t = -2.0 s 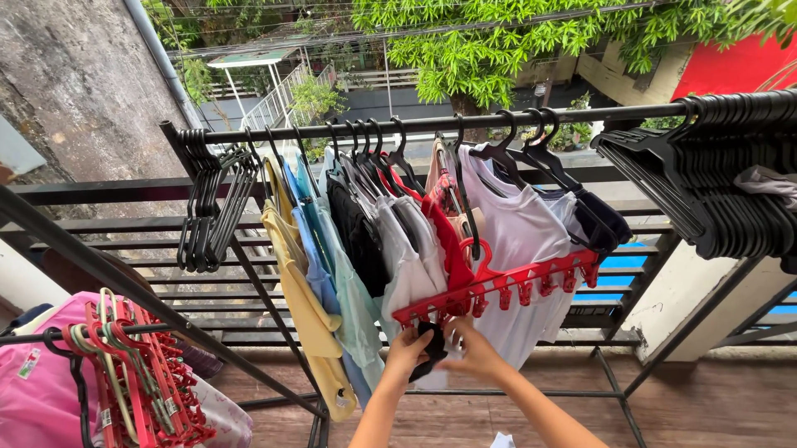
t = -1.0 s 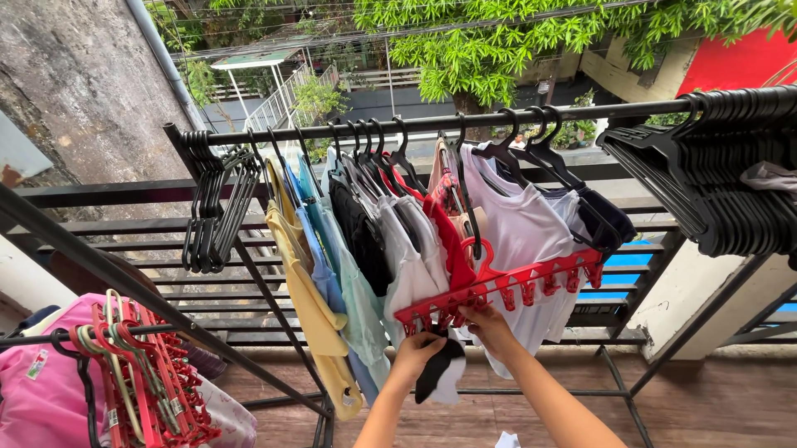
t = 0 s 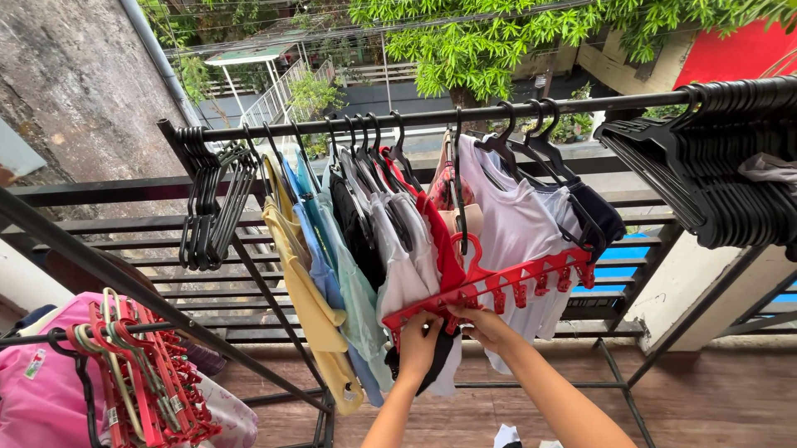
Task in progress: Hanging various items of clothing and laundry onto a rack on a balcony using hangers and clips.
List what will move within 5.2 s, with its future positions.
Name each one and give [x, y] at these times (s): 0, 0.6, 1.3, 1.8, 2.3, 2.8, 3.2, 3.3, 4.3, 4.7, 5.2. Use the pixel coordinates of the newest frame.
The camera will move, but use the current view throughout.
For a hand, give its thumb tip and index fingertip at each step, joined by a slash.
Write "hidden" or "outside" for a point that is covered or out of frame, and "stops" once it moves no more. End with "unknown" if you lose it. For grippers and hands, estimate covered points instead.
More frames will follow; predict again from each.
black and white sock: [442, 357] [458, 359] [471, 350] [486, 346] [463, 334] stops
white shirt with black stripes: [507, 438] [507, 438] [507, 438] [507, 438] [507, 438] [507, 438] [507, 438] [507, 438] [507, 438] [507, 438] outside
left hand: [439, 320]/[436, 319] [429, 329]/[426, 326] [415, 341]/[411, 349] [411, 347]/[408, 348] [459, 349]/[404, 327] [572, 423]/[518, 368] outside/[548, 391] outside/[556, 399] outside outside/[508, 429] outside
right hand: [451, 307]/[450, 309] [460, 334]/[451, 327] [468, 329]/[462, 321] [486, 327]/[484, 326] [509, 351]/[536, 314] [557, 422]/[598, 381] outside/[645, 408] outside/[659, 413] outside outside outside

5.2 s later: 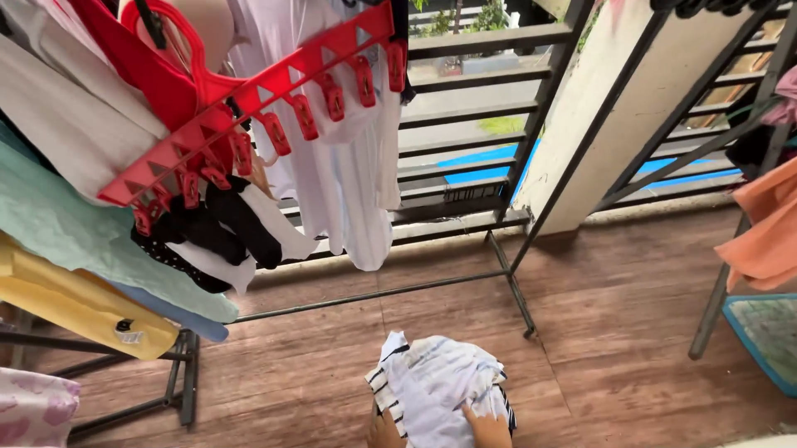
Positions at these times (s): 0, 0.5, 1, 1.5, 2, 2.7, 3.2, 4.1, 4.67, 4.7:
left hand: [409, 433]/[390, 395] [420, 401]/[394, 365] [412, 285]/[405, 247] [362, 227]/[312, 119] [466, 291]/[398, 237] [238, 169]/[240, 172] outside/[244, 29] [287, 279]/[287, 253] [268, 76]/[250, 61] [258, 84]/[240, 69]
right hand: [477, 431]/[465, 405] [451, 347]/[448, 344] [403, 272]/[450, 195] [464, 219]/[447, 160] outside [656, 71]/[643, 81] [330, 167]/[332, 156] [557, 74]/outside outside outside

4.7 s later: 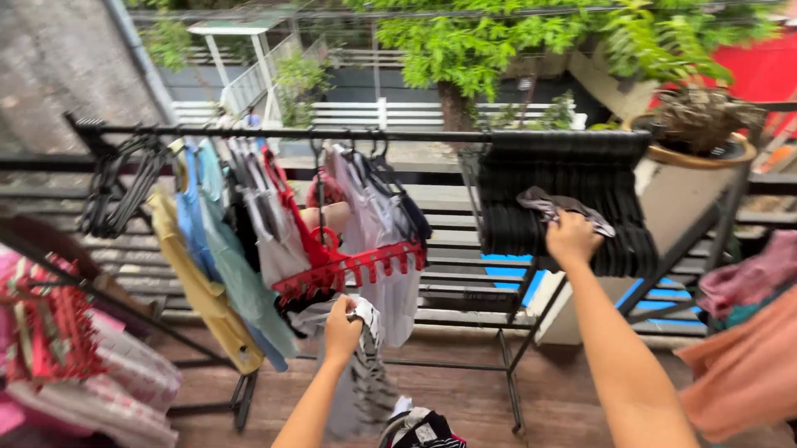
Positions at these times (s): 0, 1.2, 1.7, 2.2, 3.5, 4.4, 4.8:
white shirt with black stripes: [359, 367] [320, 376] [312, 378] [352, 364] [339, 382] [338, 376] [301, 390]
small mauve garment: [564, 209] [432, 279] [417, 292] [412, 298] stops
black plastic hanger: hidden hidden hidden hidden [561, 194] [455, 353] [399, 355]
left hand: [356, 313]/[351, 306] [304, 319]/[302, 308] [304, 322]/[301, 313] [353, 303]/[352, 295] [331, 323]/[325, 315] [273, 325]/[292, 321] [233, 319]/[253, 319]
right hand: [552, 222]/[561, 210] [423, 261]/[443, 257] [424, 280]/[437, 271] [532, 258]/[548, 246] [560, 225]/[563, 239] [445, 376]/[453, 378] [398, 362]/[392, 373]

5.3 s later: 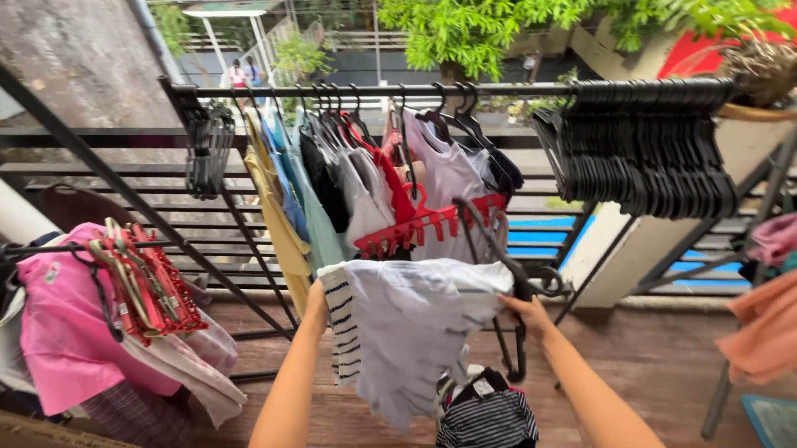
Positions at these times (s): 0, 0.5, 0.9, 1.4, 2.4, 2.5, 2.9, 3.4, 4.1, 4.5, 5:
white shirt with black stripes: [408, 330] [441, 313] [436, 319] [461, 323] [457, 331] [464, 325] [477, 325] [480, 354] [480, 323] [472, 329] [472, 346]
black plastic hanger: [508, 284] [542, 262] [556, 253] [542, 256] [466, 276] [470, 287] [444, 315] [461, 284] [491, 251] [509, 253] [504, 253]
left hand: [334, 273]/[346, 276] [356, 271]/[352, 262] [357, 277]/[368, 283] [399, 284]/[412, 291] [418, 338]/[424, 337] [417, 340]/[423, 337] [430, 346]/[434, 340] [476, 293]/[477, 285] [468, 315]/[460, 299] [447, 287]/[447, 278] [470, 294]/[459, 280]
right hand: [501, 297]/[507, 304] [538, 276]/[534, 280] [552, 268]/[550, 271] [542, 267]/[535, 260] [498, 286]/[500, 300] [489, 300]/[492, 309] [476, 309]/[485, 324] [475, 309]/[480, 300] [487, 265]/[492, 267] [506, 274]/[512, 272] [523, 261]/[523, 261]

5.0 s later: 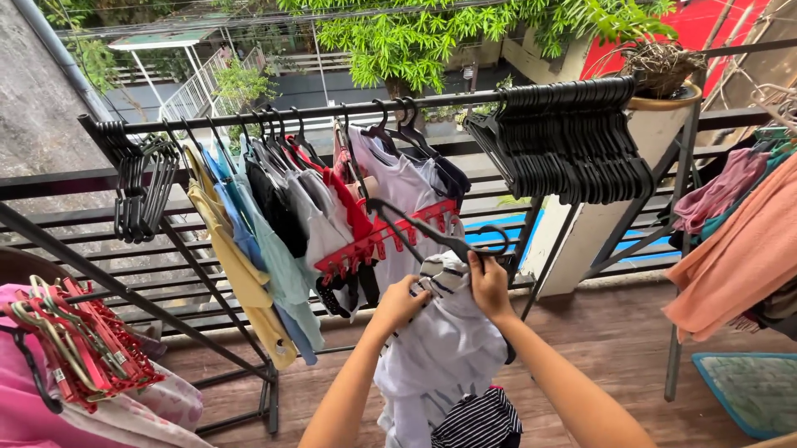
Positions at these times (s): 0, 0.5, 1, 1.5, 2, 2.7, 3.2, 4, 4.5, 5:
white shirt with black stripes: [436, 342] [430, 350] [432, 324] [407, 320] [400, 310] [359, 367] [360, 361] [369, 297] [362, 326] [397, 303]
black plastic hanger: [453, 249] [438, 262] [490, 243] [469, 266] [445, 265] [474, 295] [466, 322] [417, 300] [395, 278] [378, 252]
left hand: [429, 293]/[418, 281] [418, 291]/[410, 294] [396, 276]/[393, 273] [374, 270]/[377, 261] [368, 280]/[377, 269] [359, 298]/[344, 301] [340, 299]/[324, 300] [370, 291]/[380, 242] [339, 274]/[334, 263] [352, 278]/[343, 270]
right hand: [471, 254]/[471, 254] [432, 285]/[450, 260] [487, 246]/[487, 255] [477, 277]/[482, 281] [451, 281]/[455, 289] [478, 303]/[478, 311] [468, 325]/[467, 327] [405, 291]/[404, 305] [453, 339]/[461, 324] [441, 350]/[439, 337]

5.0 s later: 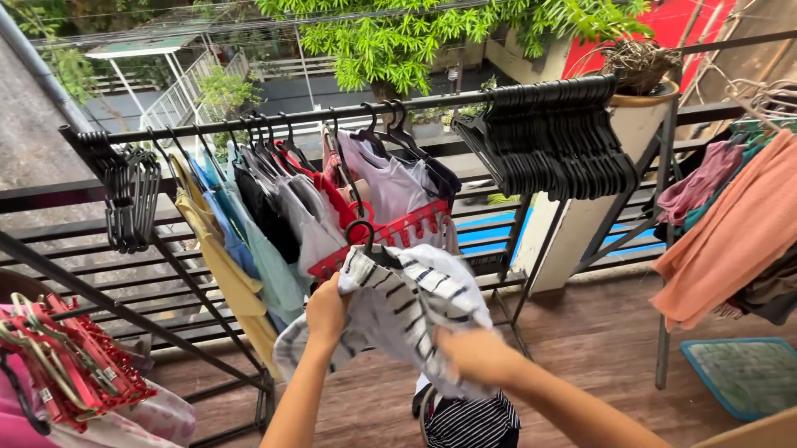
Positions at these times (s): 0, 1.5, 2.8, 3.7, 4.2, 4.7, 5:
white shirt with black stripes: [398, 311] [439, 300] [393, 392] [438, 417] [392, 348] [387, 313] [390, 303]
black plastic hanger: [377, 259] [493, 252] [408, 335] hidden hidden hidden hidden
left hand: [352, 287]/[343, 279] [328, 310]/[333, 313] [374, 308]/[383, 313] [419, 416]/[427, 409] [373, 298]/[397, 302] [353, 278]/[380, 278] [352, 272]/[383, 272]
right hand: [446, 357]/[442, 344] [513, 250]/[512, 230] [400, 334]/[408, 323] [427, 337]/[430, 336] [419, 285]/[411, 277] [389, 302]/[393, 284] [387, 310]/[387, 293]

